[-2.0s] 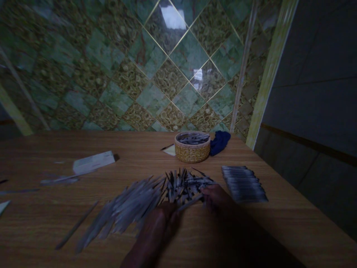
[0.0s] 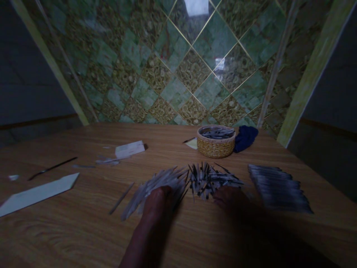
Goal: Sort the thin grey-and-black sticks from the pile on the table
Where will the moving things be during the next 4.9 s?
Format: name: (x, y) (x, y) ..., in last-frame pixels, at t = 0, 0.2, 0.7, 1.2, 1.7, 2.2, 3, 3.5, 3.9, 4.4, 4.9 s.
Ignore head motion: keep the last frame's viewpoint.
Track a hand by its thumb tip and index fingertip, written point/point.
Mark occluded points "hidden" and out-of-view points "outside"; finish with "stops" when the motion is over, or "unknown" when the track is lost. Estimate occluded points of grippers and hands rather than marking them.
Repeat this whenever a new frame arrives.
translucent grey pen barrel: hidden hidden hidden hidden (181, 195) (183, 194) (190, 195) (193, 197) (198, 197) (195, 194) (193, 196)
thin black pen refill: hidden hidden hidden hidden hidden (211, 173) (213, 222) (216, 221) (216, 205) (208, 197) hidden
left hand: (171, 196)/(173, 202) (175, 201)/(176, 204) (179, 204)/(178, 205) (179, 203)/(178, 205) (191, 198)/(186, 200) (192, 193)/(187, 195) (192, 189)/(190, 189) (197, 191)/(193, 191) (202, 191)/(189, 183) (197, 190)/(198, 193) (196, 188)/(198, 190)
right hand: (217, 200)/(217, 203) (212, 198)/(212, 201) (212, 198)/(212, 203) (212, 196)/(213, 200) (206, 190)/(203, 190) (212, 184)/(210, 185) (206, 216)/(214, 220) (207, 213)/(215, 217) (212, 208)/(219, 207) (199, 189)/(201, 185) (201, 197)/(195, 194)

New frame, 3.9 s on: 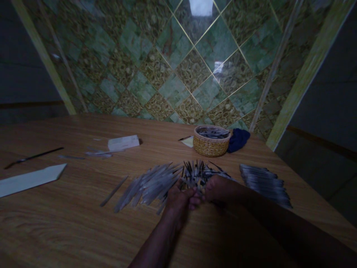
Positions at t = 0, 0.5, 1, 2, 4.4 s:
translucent grey pen barrel: (193, 191) (191, 189) (189, 189) (190, 189) (205, 204)
thin black pen refill: (210, 198) (203, 191) hidden hidden hidden
left hand: (197, 186)/(184, 179) (193, 184)/(193, 187) (192, 182)/(194, 184) (194, 184)/(193, 181) (210, 200)/(204, 209)
right hand: (207, 201)/(213, 200) (196, 182)/(197, 180) (197, 190)/(192, 187) (223, 192)/(222, 197) (204, 215)/(206, 222)

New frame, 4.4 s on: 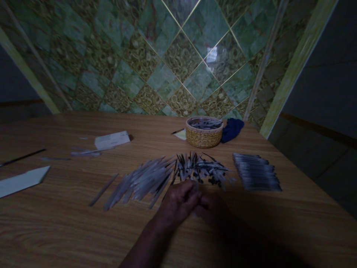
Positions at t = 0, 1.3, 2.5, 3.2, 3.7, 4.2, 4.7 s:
translucent grey pen barrel: (195, 197) (194, 196) (194, 198) (198, 197) (203, 191) (205, 192) (205, 194)
small black pen cap: hidden (210, 180) (209, 181) (210, 180) (213, 181) (213, 183) (212, 187)
left hand: (199, 193)/(193, 202) (197, 191)/(190, 199) (198, 191)/(195, 198) (203, 195)/(208, 197) (205, 198)/(210, 200) (205, 199)/(208, 204) (204, 201)/(204, 210)
right hand: (194, 207)/(197, 214) (213, 188)/(213, 192) (210, 181)/(208, 180) (212, 181)/(211, 178) (213, 182)/(212, 178) (212, 185)/(212, 182) (212, 189)/(211, 187)

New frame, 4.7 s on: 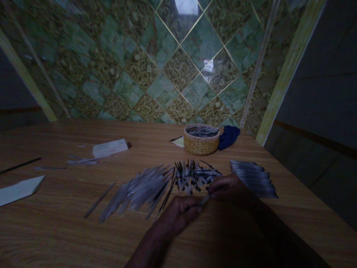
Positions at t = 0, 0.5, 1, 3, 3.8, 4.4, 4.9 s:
left hand: (203, 210)/(202, 219) (201, 210)/(196, 221) (201, 210)/(194, 219) (198, 205)/(202, 206) (200, 206)/(203, 209) (195, 208)/(200, 209) (200, 202)/(195, 218)
right hand: (210, 197)/(209, 195) (210, 198)/(209, 199) (207, 193)/(214, 203) (204, 188)/(212, 201) (208, 184)/(213, 202) (207, 189)/(214, 199) (208, 186)/(214, 197)

